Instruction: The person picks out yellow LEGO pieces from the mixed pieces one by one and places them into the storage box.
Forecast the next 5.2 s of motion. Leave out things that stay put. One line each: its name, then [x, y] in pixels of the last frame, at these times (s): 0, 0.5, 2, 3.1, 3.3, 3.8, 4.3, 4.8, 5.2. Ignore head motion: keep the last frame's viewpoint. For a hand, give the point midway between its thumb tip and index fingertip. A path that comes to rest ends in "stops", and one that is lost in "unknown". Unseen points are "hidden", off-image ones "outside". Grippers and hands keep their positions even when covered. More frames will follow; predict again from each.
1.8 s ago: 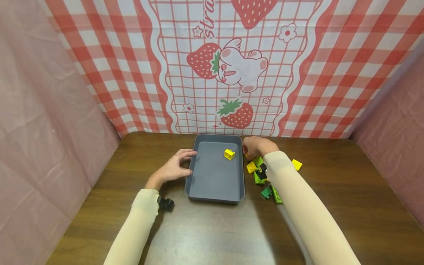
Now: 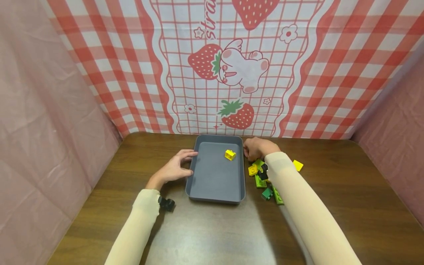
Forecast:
yellow square LEGO brick: hidden hidden hidden hidden hidden [240, 150] [237, 153] [233, 154] [229, 155]
right hand: [254, 158] [255, 158] [255, 151] [253, 148] [252, 148] [248, 152] [243, 155] [238, 158] [235, 160]

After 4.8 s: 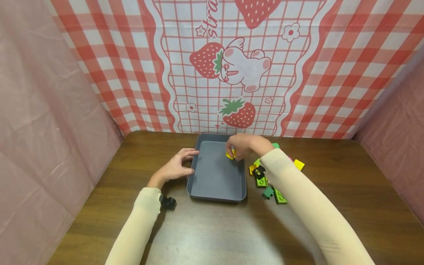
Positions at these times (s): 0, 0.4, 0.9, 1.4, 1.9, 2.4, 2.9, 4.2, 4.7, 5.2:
yellow square LEGO brick: [235, 153] [231, 154] [228, 155] [228, 161] [228, 165] [229, 166] [229, 169] stops
right hand: [239, 158] [236, 159] [234, 159] [234, 164] [233, 169] [233, 169] [233, 171] stops

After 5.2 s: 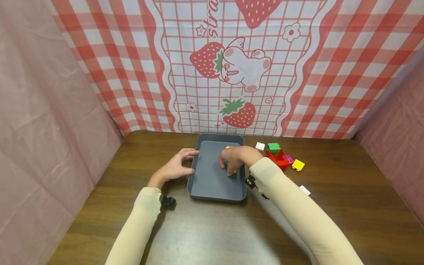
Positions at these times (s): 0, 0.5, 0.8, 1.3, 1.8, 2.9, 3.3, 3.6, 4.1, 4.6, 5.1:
right hand: [231, 171] [231, 171] [231, 171] [232, 168] [232, 164] [233, 169] [233, 171] [235, 174] [241, 173] [248, 173] [257, 170]

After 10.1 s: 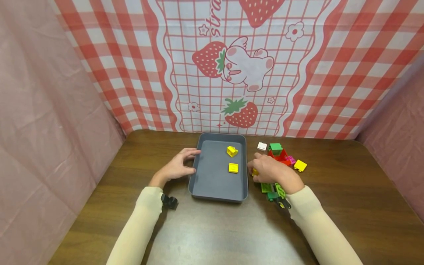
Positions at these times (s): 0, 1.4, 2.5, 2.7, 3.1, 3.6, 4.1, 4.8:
yellow square LEGO brick: [255, 172] [258, 164] [259, 160] [259, 160] [259, 156] [260, 149] [255, 152] [248, 153]
right hand: [256, 177] [256, 171] [256, 165] [256, 165] [257, 161] [258, 156] [254, 158] [247, 159]

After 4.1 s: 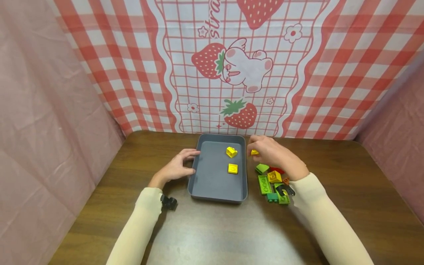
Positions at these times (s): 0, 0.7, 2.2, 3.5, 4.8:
yellow square LEGO brick: [254, 152] [247, 154] [226, 156] [219, 177] [218, 180]
right hand: [253, 158] [246, 160] [226, 162] [223, 182] [221, 184]

